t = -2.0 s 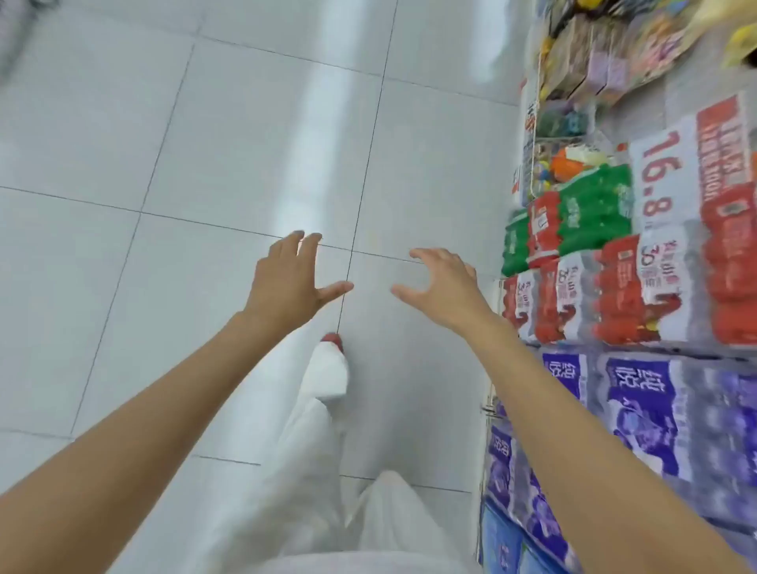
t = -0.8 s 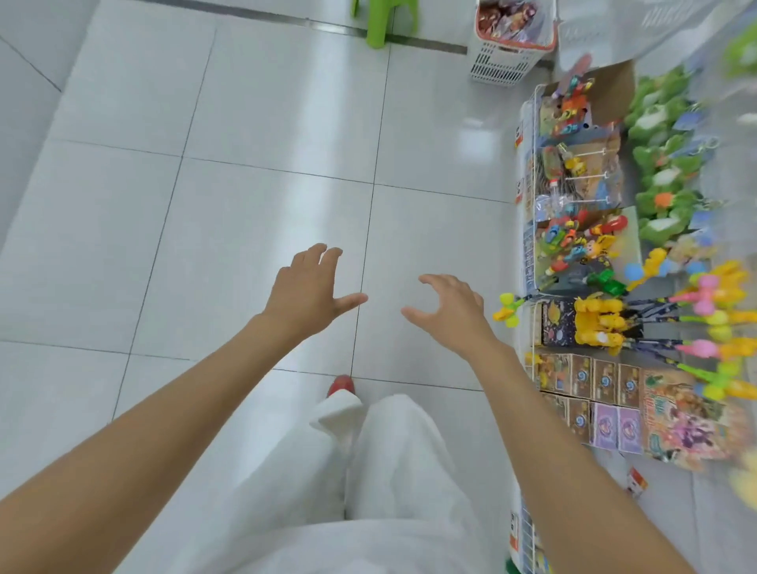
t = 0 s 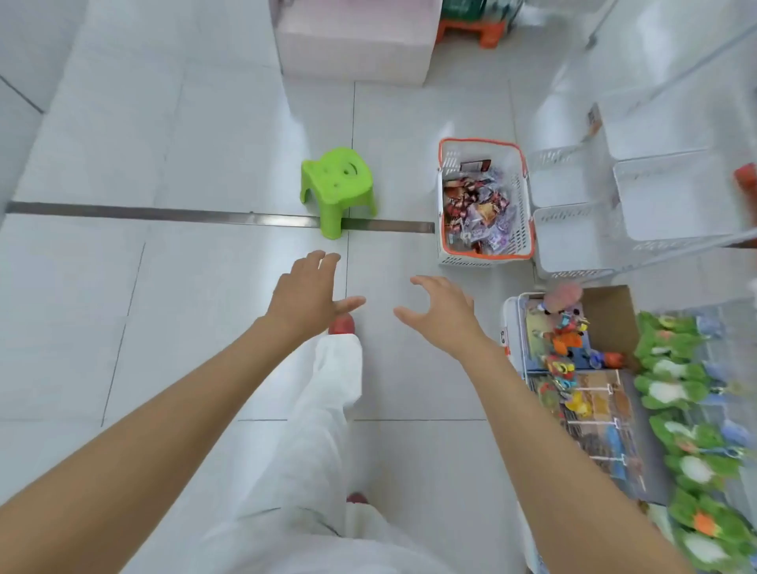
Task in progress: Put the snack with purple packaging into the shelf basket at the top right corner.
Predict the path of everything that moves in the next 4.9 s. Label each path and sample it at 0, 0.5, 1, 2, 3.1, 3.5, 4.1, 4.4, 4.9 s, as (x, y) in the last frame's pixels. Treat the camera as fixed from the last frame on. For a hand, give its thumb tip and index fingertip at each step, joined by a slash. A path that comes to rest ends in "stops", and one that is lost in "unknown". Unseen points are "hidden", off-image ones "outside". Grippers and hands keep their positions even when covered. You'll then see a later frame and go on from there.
purple snack packet: hidden hidden hidden hidden hidden (516, 182) (514, 176) (525, 160) (559, 161)
purple snack packet: hidden hidden hidden hidden (521, 202) (506, 214) (520, 189) (522, 175) (544, 167)
left hand: (361, 297)/(335, 256) (453, 95)/(443, 74) (519, 77)/(520, 66) (490, 177)/(500, 172) (519, 183)/(538, 178) (510, 189)/(510, 194) (511, 178)/(516, 179) (526, 165)/(527, 165) (543, 166)/(565, 164)
right hand: (395, 307)/(411, 277) (472, 123)/(486, 124) (521, 105)/(533, 115) (490, 193)/(499, 201) (526, 205)/(520, 209) (502, 218)/(509, 223) (525, 187)/(526, 185) (521, 174)/(532, 172) (551, 164)/(565, 164)

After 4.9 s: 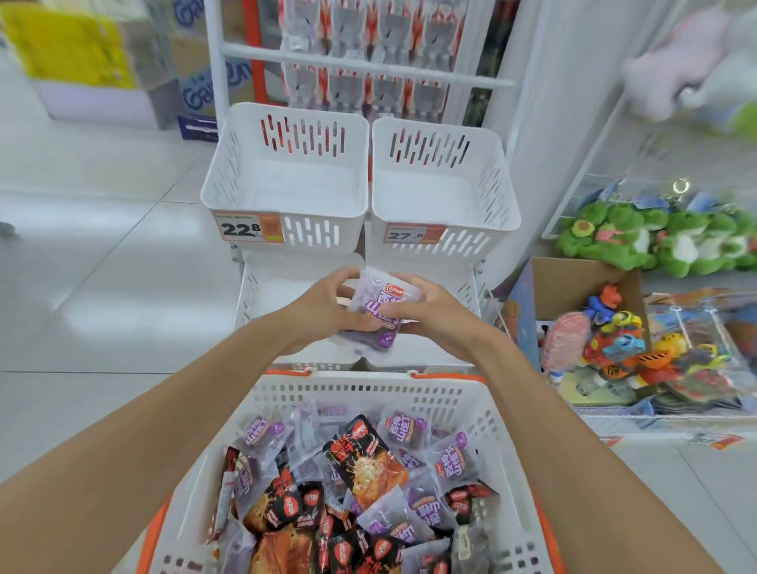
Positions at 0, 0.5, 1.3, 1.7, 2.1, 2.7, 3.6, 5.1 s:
purple snack packet: (383, 296) (426, 178) (397, 218) stops
purple snack packet: (373, 331) (419, 191) hidden hidden hidden hidden hidden hidden
purple snack packet: hidden hidden hidden hidden hidden (362, 410) (383, 285) (398, 206)
purple snack packet: (402, 428) (402, 428) (402, 428) (402, 428) (402, 428) (407, 430) (389, 309) (398, 199)
left hand: (383, 331)/(378, 287) (389, 221)/(378, 182) (384, 227)/(377, 189) (389, 275)/(382, 252) (355, 417)/(345, 396) (367, 398)/(360, 411) (394, 289)/(402, 290) (394, 208)/(386, 203)
right hand: (381, 314)/(379, 287) (419, 185)/(434, 161) (398, 223)/(388, 211) (410, 252)/(409, 241) (453, 455)/(436, 423) (414, 419)/(413, 410) (389, 298)/(391, 281) (415, 211)/(409, 198)

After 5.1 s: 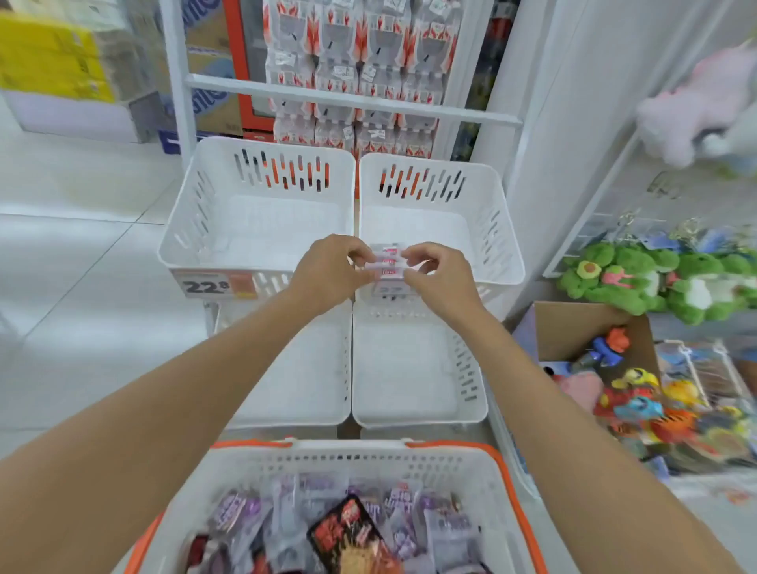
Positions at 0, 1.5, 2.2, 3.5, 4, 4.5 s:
purple snack packet: hidden (359, 509) (322, 471) (401, 201) (386, 244) (384, 245)
purple snack packet: hidden outside (390, 438) (403, 188) (389, 232) (385, 233)
left hand: (381, 272)/(373, 265) (360, 539)/(348, 496) (350, 482)/(341, 454) (403, 218)/(394, 189) (377, 227)/(364, 195) (375, 231)/(356, 205)
right hand: (406, 274)/(398, 260) outside/(418, 557) (407, 463)/(418, 422) (395, 222)/(410, 198) (381, 246)/(387, 231) (380, 237)/(390, 215)

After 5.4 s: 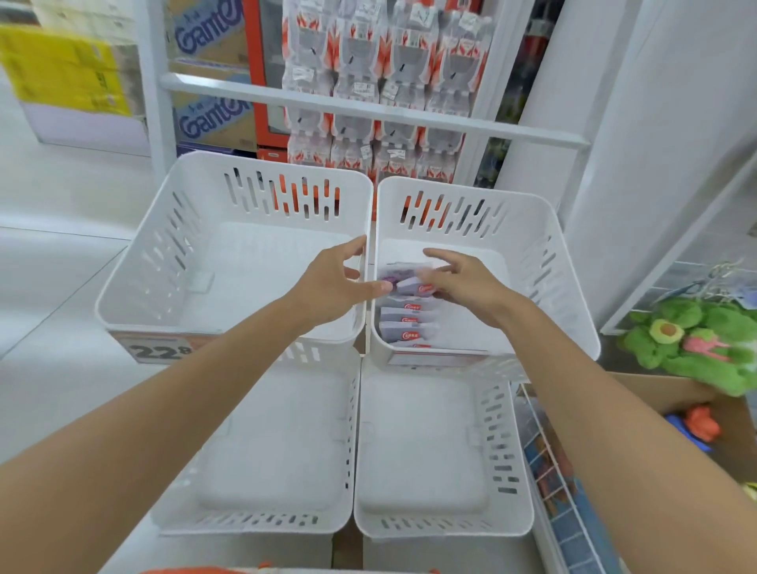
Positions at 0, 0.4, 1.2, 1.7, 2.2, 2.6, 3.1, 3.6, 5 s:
purple snack packet: hidden hidden hidden outside outside outside (380, 504) (439, 221) (402, 264)
purple snack packet: hidden hidden hidden hidden outside outside (392, 573) (447, 243) (402, 252)
left hand: (395, 279)/(384, 236) (397, 279)/(386, 236) outside outside outside outside outside/(391, 556) (438, 256)/(421, 199) (397, 361)/(390, 345)
right hand: (415, 272)/(417, 254) (394, 277)/(411, 251) outside outside outside outside (388, 558)/(385, 507) (439, 239)/(455, 210) (433, 371)/(423, 361)

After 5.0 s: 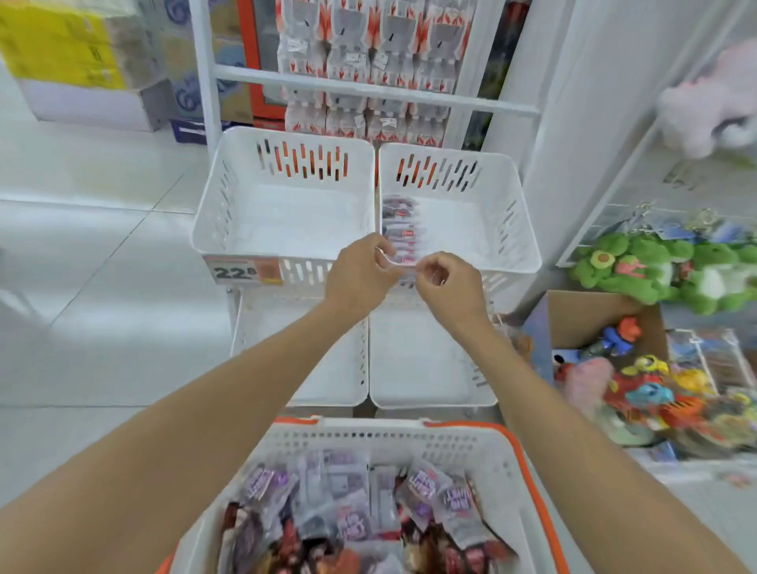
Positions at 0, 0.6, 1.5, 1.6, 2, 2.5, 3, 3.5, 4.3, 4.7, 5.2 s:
purple snack packet: (351, 520) (351, 520) (295, 462) (296, 455) (359, 433) (384, 315) (432, 177) (398, 193) stops
purple snack packet: (423, 483) (419, 486) (352, 505) (361, 478) (372, 460) (389, 344) (449, 160) (406, 181) (401, 180) stops
left hand: (398, 274)/(392, 263) (333, 484)/(328, 469) (304, 493)/(302, 473) (307, 478)/(311, 465) (376, 477)/(384, 448) (393, 356)/(377, 300) (396, 208)/(365, 174) (394, 204)/(381, 179) (392, 204)/(382, 178) (392, 203)/(380, 177) (383, 252)/(378, 246)
right hand: (422, 281)/(415, 274) (417, 508)/(424, 479) (350, 507)/(350, 500) (362, 476)/(359, 464) (371, 434)/(370, 431) (385, 332)/(380, 309) (425, 185)/(446, 160) (408, 181)/(410, 178) (391, 185)/(408, 166) (386, 189)/(400, 166) (415, 250)/(412, 239)

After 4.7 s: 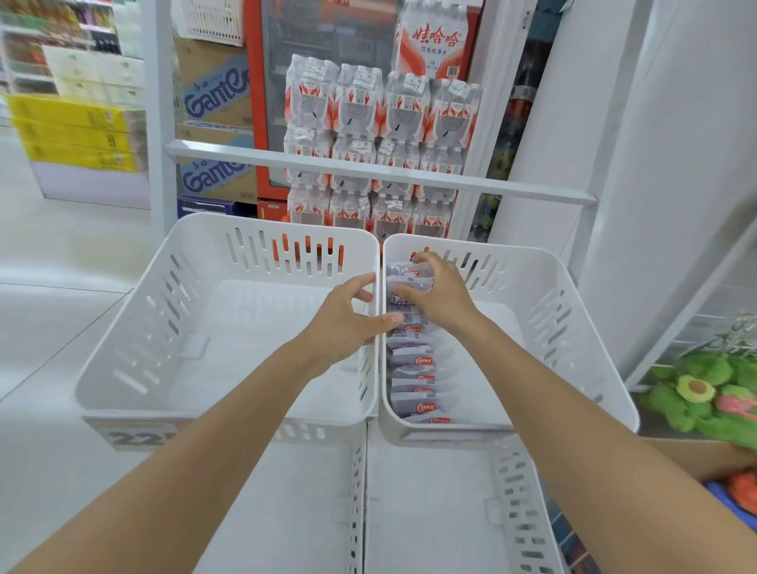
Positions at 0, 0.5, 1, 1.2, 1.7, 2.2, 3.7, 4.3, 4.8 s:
purple snack packet: hidden hidden outside outside outside outside (486, 400) (471, 406) (475, 413)
purple snack packet: outside outside outside outside outside outside (492, 389) (479, 398) (479, 403)
left hand: (403, 309)/(387, 272) (391, 401)/(384, 392) outside outside outside outside (438, 399)/(423, 408) (443, 405)/(430, 408) (459, 407)/(447, 393)
right hand: (394, 284)/(412, 255) (445, 400)/(440, 383) outside outside outside outside (495, 419)/(478, 381) (485, 418)/(469, 392) (492, 401)/(488, 378)

